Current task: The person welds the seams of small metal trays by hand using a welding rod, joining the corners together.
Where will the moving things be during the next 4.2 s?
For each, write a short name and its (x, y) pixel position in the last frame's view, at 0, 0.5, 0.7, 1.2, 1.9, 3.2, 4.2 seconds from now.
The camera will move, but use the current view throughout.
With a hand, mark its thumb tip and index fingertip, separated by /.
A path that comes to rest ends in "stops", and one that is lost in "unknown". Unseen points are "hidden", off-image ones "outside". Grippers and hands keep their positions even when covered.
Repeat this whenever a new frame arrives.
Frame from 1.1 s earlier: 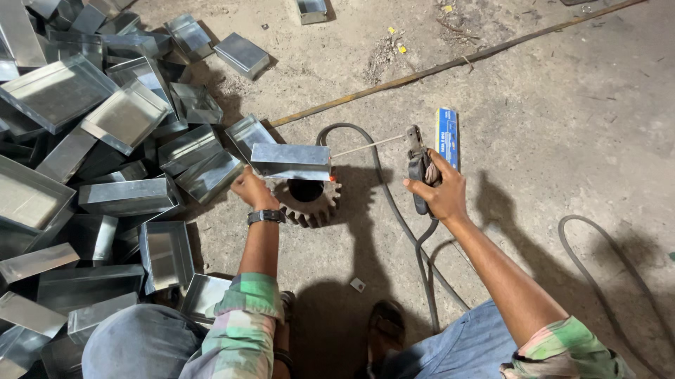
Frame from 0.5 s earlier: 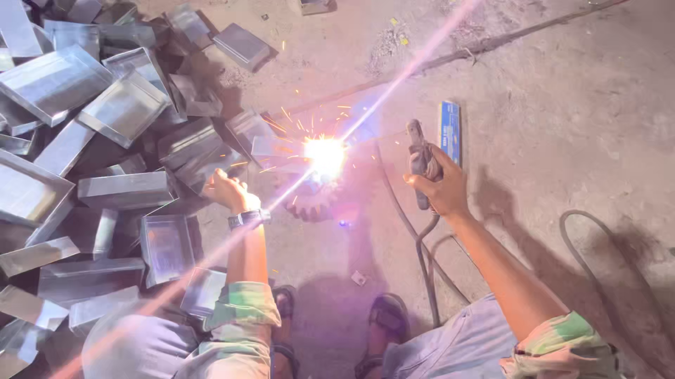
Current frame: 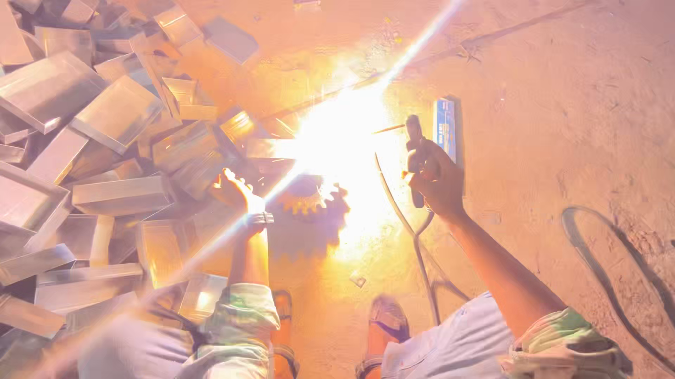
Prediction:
small rectangular metal tray: (285, 149) (286, 152) (283, 152) (290, 168) (293, 168) (293, 168) hidden
black electrode holder with welding rod: (416, 160) (425, 157) (429, 160) (421, 165) (414, 166) (441, 148) (474, 149)
left hand: (230, 170)/(230, 179) (269, 147)/(268, 145) (272, 137)/(270, 138) (306, 153)/(304, 152) (243, 120)/(241, 122) (291, 146)/(284, 137) outside
right hand: (410, 176)/(418, 148) (414, 172)/(433, 148) (417, 171)/(439, 144) (411, 178)/(429, 150) (403, 181)/(429, 148) (429, 161)/(443, 140) (460, 145)/(472, 144)

